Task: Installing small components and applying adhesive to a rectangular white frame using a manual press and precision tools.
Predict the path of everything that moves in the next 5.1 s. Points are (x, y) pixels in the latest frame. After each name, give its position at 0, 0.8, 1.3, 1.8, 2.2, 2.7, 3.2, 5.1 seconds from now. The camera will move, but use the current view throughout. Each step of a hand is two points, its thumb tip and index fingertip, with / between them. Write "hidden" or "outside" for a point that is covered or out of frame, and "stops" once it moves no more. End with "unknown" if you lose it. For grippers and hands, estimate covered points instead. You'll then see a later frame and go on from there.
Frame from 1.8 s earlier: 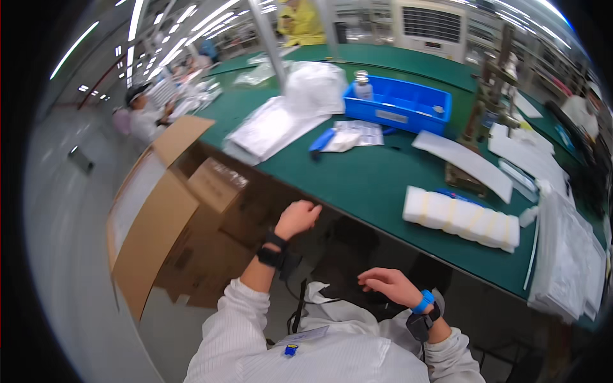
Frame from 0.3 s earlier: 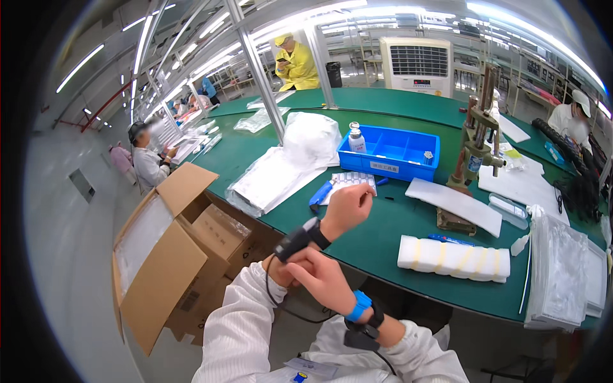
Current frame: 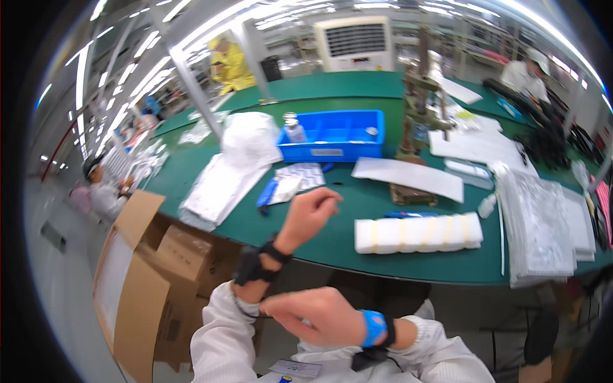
white foam block with yellow tape: (418, 234) (421, 236) (404, 252) (386, 276) (415, 251) (415, 248) (416, 245) (416, 240)
crumpled off-white cloth: (285, 189) (285, 189) (285, 189) (285, 189) (285, 189) (307, 168) (304, 187) (306, 188)
left hand: (330, 201)/(336, 200) (376, 240)/(390, 220) (375, 223)/(386, 215) (391, 231)/(399, 223) (334, 210)/(339, 201) (301, 176)/(299, 166) (301, 199)/(301, 181) (62, 242)/(61, 241)
right hand: (281, 317)/(267, 310) (464, 254)/(464, 236) (463, 227)/(460, 226) (436, 280)/(438, 251) (461, 259)/(465, 237) (465, 254)/(466, 237) (468, 248)/(467, 235) (470, 235)/(475, 218)

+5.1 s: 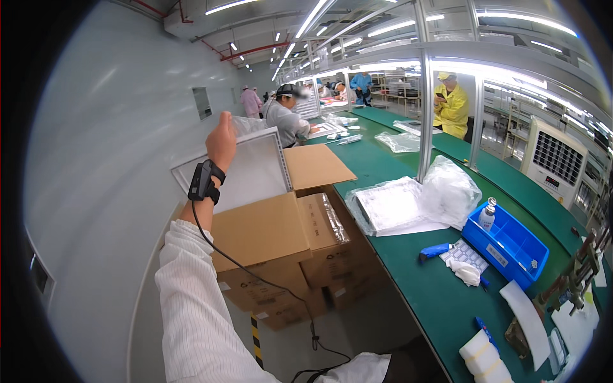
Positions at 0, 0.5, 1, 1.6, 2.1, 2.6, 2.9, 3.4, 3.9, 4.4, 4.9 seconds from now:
white foam block with yellow tape: (487, 362) (487, 362) (487, 362) (487, 362) (487, 362) (490, 382) (485, 381) (485, 381) outside outside outside
rectangular white plastic frame: (235, 174) (331, 205) (489, 322) (532, 353) (517, 380) outside (496, 373) (504, 364) (507, 361) (504, 358) (503, 351)
clear plastic bag: (241, 165) (359, 192) (447, 295) (399, 195) (416, 198) stops
blue marker pen: (485, 330) (485, 330) (485, 330) (485, 330) (485, 330) (485, 330) (485, 330) (480, 310) (477, 305) stops
left hand: (231, 120)/(230, 118) (348, 91)/(355, 85) (451, 280)/(477, 245) (383, 173)/(380, 172) (391, 193)/(374, 178) (457, 368)/(487, 352) (462, 347)/(482, 336) (468, 317)/(481, 307) (453, 364)/(476, 348) (444, 355)/(465, 343) (440, 338)/(469, 317)
right hand: outside (420, 326)/(463, 280) (509, 364)/(515, 350) unknown

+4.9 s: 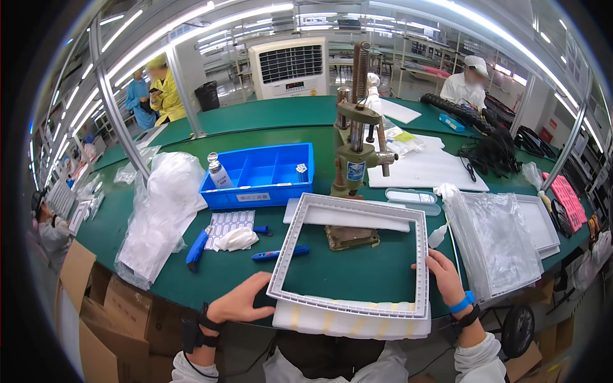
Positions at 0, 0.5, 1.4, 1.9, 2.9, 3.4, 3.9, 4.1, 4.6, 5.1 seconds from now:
rectangular white plastic frame: (352, 256) (356, 258) (354, 261) (352, 262) (357, 267) (357, 269) (356, 261) (362, 264) (361, 263) (356, 257)
blue marker pen: (280, 254) (280, 254) (263, 251) (253, 250) stops
left hand: (274, 314)/(277, 273) (300, 353)/(268, 288) (253, 261)/(257, 247) (345, 229)/(349, 203) (349, 230)/(348, 205) (348, 229)/(347, 204) (363, 314)/(378, 280) (363, 322)/(376, 285) (344, 337)/(372, 304) (338, 328)/(363, 295)
right hand: (426, 257)/(418, 252) (430, 253)/(423, 243) (427, 252)/(420, 244) (424, 256)/(419, 243) (423, 257)/(419, 243) (423, 256)/(419, 242) (439, 245)/(427, 250) (443, 250)/(434, 255) (432, 291)/(439, 266) (425, 284)/(428, 265)

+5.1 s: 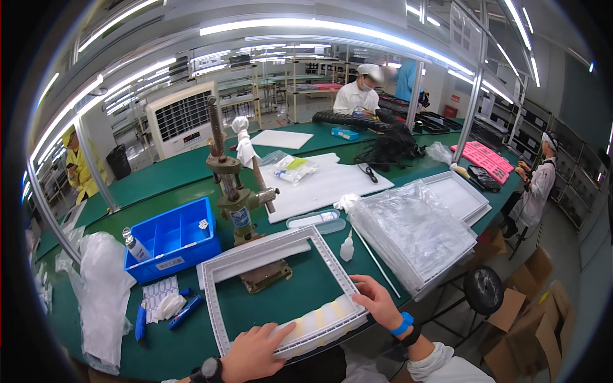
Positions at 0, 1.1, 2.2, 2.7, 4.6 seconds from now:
rectangular white plastic frame: (282, 292) (281, 298) (277, 297) (273, 291) (268, 285)
left hand: (288, 363)/(295, 327) (282, 362)/(294, 324) (260, 287)/(250, 281) (265, 284)/(249, 280) (243, 261)/(234, 261)
right hand: (354, 297)/(351, 278) (359, 299)/(353, 279) (354, 297)/(348, 280) (278, 203)/(281, 178) (228, 156)/(247, 143)

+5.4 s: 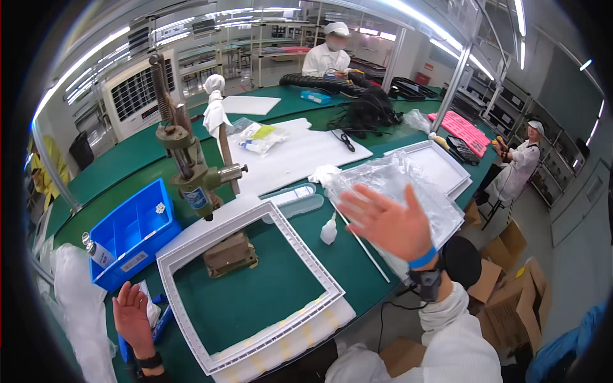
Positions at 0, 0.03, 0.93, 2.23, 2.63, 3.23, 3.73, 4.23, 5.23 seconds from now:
white fabric glove: (324, 175) (324, 175) (337, 150) (292, 380) outside outside outside outside hidden
left hand: (116, 294)/(129, 279) (116, 294)/(129, 278) (130, 297)/(137, 284) (247, 374)/(261, 371) (201, 375)/outside outside/(315, 382) outside outside outside
right hand: (407, 181)/(351, 189) (418, 180)/(367, 185) (336, 142)/(339, 143) (318, 377)/(317, 376) (290, 377)/(301, 381) outside (364, 372)/(357, 371) (352, 359)/(340, 352) outside

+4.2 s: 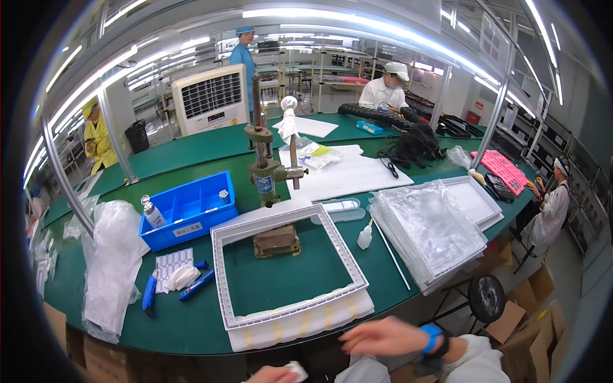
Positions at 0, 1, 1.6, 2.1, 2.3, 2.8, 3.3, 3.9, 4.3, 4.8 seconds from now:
rectangular white plastic frame: (285, 266) (285, 266) (285, 266) (285, 266) (285, 266) (281, 269) (284, 273) (287, 280) (284, 280) (281, 275)
white fabric glove: (296, 372) hidden (220, 367) (184, 260) (179, 263) (182, 254) stops
left hand: (297, 374)/(298, 381) outside (209, 355)/(205, 359) (178, 269)/(177, 263) (169, 276)/(169, 263) (269, 235)/(263, 208) (271, 246)/(267, 216) (201, 378)/(208, 380) outside outside
right hand: (358, 346)/(348, 342) (345, 378)/(348, 376) (404, 339)/(408, 345) (398, 263)/(395, 272) (365, 249)/(364, 245) (335, 246)/(335, 227) (342, 249)/(341, 223) (345, 240)/(341, 225) (341, 243)/(338, 228) (338, 249)/(337, 229)

